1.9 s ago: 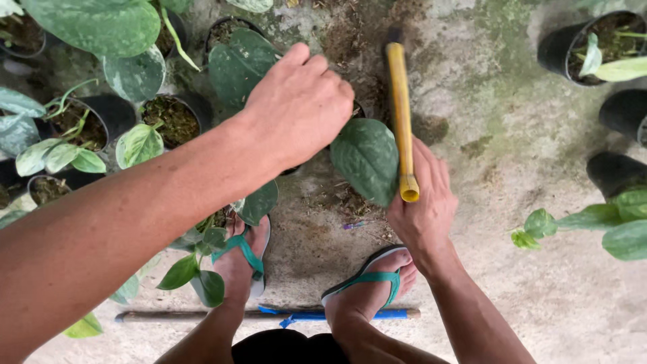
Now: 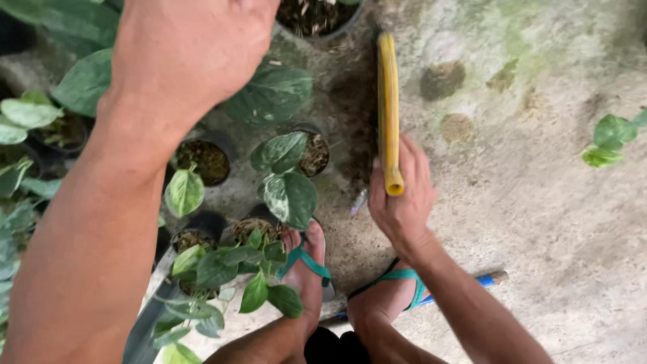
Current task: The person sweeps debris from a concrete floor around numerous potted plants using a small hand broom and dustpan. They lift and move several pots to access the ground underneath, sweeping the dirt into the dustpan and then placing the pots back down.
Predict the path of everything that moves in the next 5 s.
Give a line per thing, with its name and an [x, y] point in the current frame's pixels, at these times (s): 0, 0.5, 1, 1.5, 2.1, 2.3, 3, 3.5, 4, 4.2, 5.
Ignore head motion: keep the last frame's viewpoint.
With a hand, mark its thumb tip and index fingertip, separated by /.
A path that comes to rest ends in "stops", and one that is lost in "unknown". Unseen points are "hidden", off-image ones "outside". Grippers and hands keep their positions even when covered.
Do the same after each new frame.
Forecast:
yellow broom head with black bristles: [388, 109] [330, 18] [329, 28] [386, 51] [399, 110] [387, 135] [361, 111] [359, 112] [403, 141] [406, 126] [390, 144]
black pot with one large blue-green leaf: hidden hidden hidden outside outside [402, 7] [607, 21] [599, 8] stops
right hand: [394, 160]/[408, 139] [367, 74]/[375, 47] [375, 81]/[376, 50] [406, 115]/[410, 87] [408, 164]/[419, 135] [406, 195]/[408, 156] [380, 212]/[385, 170] [381, 214]/[385, 170] [419, 192]/[422, 166] [415, 187]/[414, 156] [332, 159]/[327, 147]

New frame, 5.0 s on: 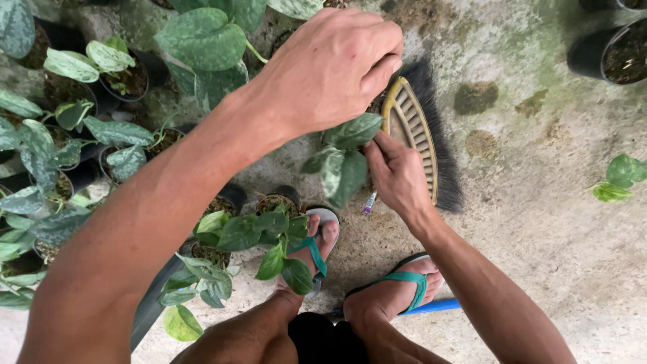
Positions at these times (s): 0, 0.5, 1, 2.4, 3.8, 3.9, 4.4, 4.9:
yellow broom head with black bristles: [417, 142] [417, 142] [417, 142] [417, 142] [431, 100] [464, 83] [465, 111] [363, 156]
small black pot with silver-patched dark leaves: [354, 142] [510, 123] [622, 130] stops
black pot with one dark heart-shaped leaf: [293, 48] [293, 48] [293, 48] [293, 48] [293, 48] [293, 48] [300, 51] [327, 49]
left hand: [394, 58]/[378, 59] [418, 67]/[418, 55] [434, 133]/[436, 121] [408, 134]/[409, 121] [293, 86]/[298, 78] [289, 81]/[301, 76] [292, 78]/[310, 85] [313, 81]/[331, 100]
right hand: [368, 143]/[363, 134] [524, 157]/[508, 153] [625, 155]/[613, 147] [586, 154]/[583, 156] [425, 155]/[440, 121] [444, 140]/[463, 108] [445, 167]/[463, 138] [367, 177]/[382, 141]

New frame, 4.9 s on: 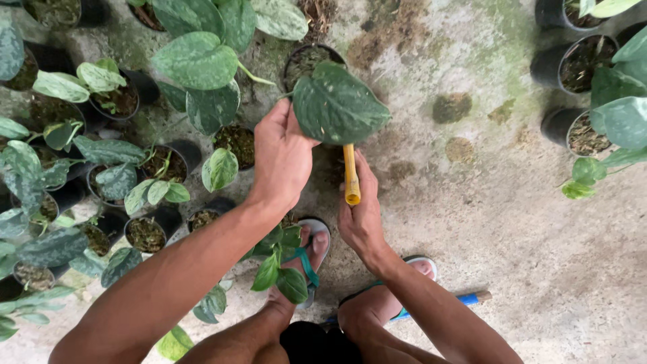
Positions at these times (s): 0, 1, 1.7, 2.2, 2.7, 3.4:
yellow broom head with black bristles: [350, 167] outside outside outside outside outside
black pot with one dark heart-shaped leaf: [313, 71] [305, 58] [331, 42] [297, 36] [274, 51] outside
left hand: [301, 99]/[318, 116] [286, 95]/[302, 112] [306, 71]/[305, 38] [277, 80]/[275, 40] [261, 97]/[254, 59] outside
right hand: [355, 186]/[368, 152] [382, 28]/outside outside outside outside [402, 72]/[402, 18]

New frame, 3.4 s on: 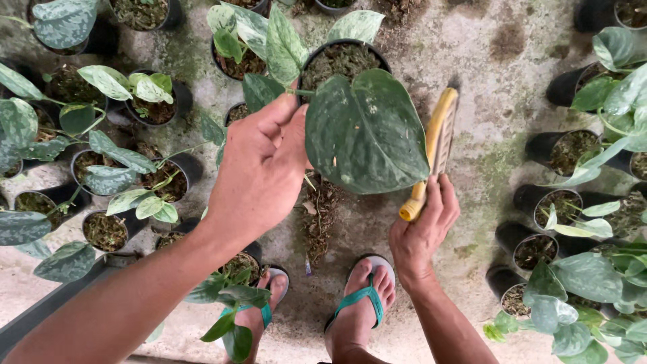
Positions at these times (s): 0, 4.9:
yellow broom head with black bristles: [437, 142] [403, 170]
left hand: [310, 112]/[321, 135] [434, 60]/[456, 17]

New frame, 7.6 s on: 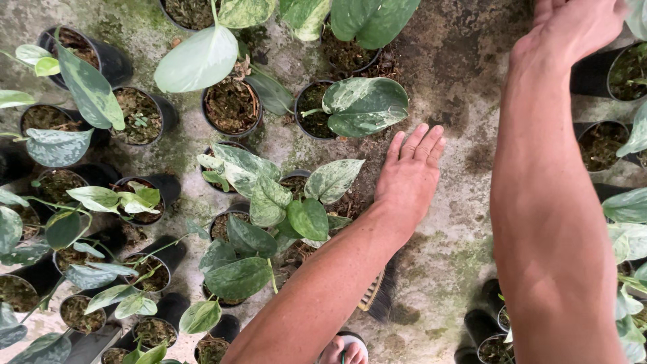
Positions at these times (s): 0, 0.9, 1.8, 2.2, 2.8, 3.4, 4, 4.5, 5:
black pot with one large green leaf: [352, 45] [352, 44] [554, 49] [552, 46] [549, 58] stops
black pot with one green and cream marbled leaf: [319, 110] [319, 110] [319, 110] [319, 110] [319, 110] [321, 109] [531, 128] [530, 120] [527, 126]
left hand: [390, 172]/[440, 135] [411, 177]/[436, 137] [390, 171]/[437, 135] [396, 171]/[437, 136] [400, 173]/[435, 139] [415, 178]/[421, 163] [409, 169]/[438, 135] stops

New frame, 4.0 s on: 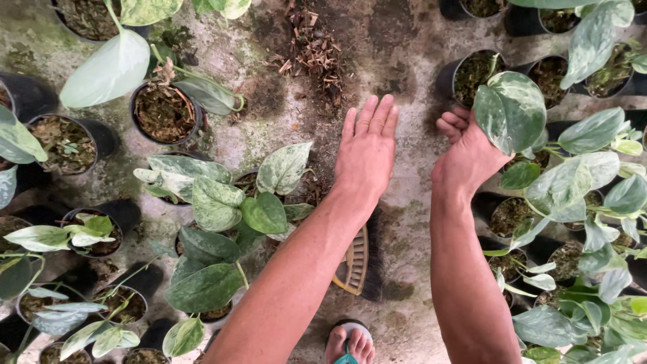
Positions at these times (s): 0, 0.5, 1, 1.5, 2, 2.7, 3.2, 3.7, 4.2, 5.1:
yellow broom head with black bristles: [357, 258] [357, 258] [357, 258] [357, 258] [357, 258] [357, 258] [357, 258] [357, 258] [357, 258] [350, 233]
black pot with several pale variegated leaves: [253, 190] [253, 190] [253, 190] [253, 190] [269, 192] [423, 177] [480, 186] [479, 178] [458, 164] [451, 160]
left hand: [369, 145]/[391, 105] [371, 144]/[389, 104] [372, 146]/[390, 107] [383, 147]/[388, 108] [398, 180]/[399, 141] [431, 356]/[431, 350] [378, 247]/[377, 234] [372, 248]/[370, 233] [375, 260]/[371, 242] [136, 230]/[118, 208]
right hand: [481, 102]/[482, 97] [477, 99]/[479, 94] [422, 167]/[424, 166] [315, 204]/[307, 191] [292, 202]/[286, 191] [433, 200]/[433, 192] [470, 191]/[471, 182] [469, 183]/[467, 174] [463, 190]/[462, 177] [333, 293]/[351, 241]

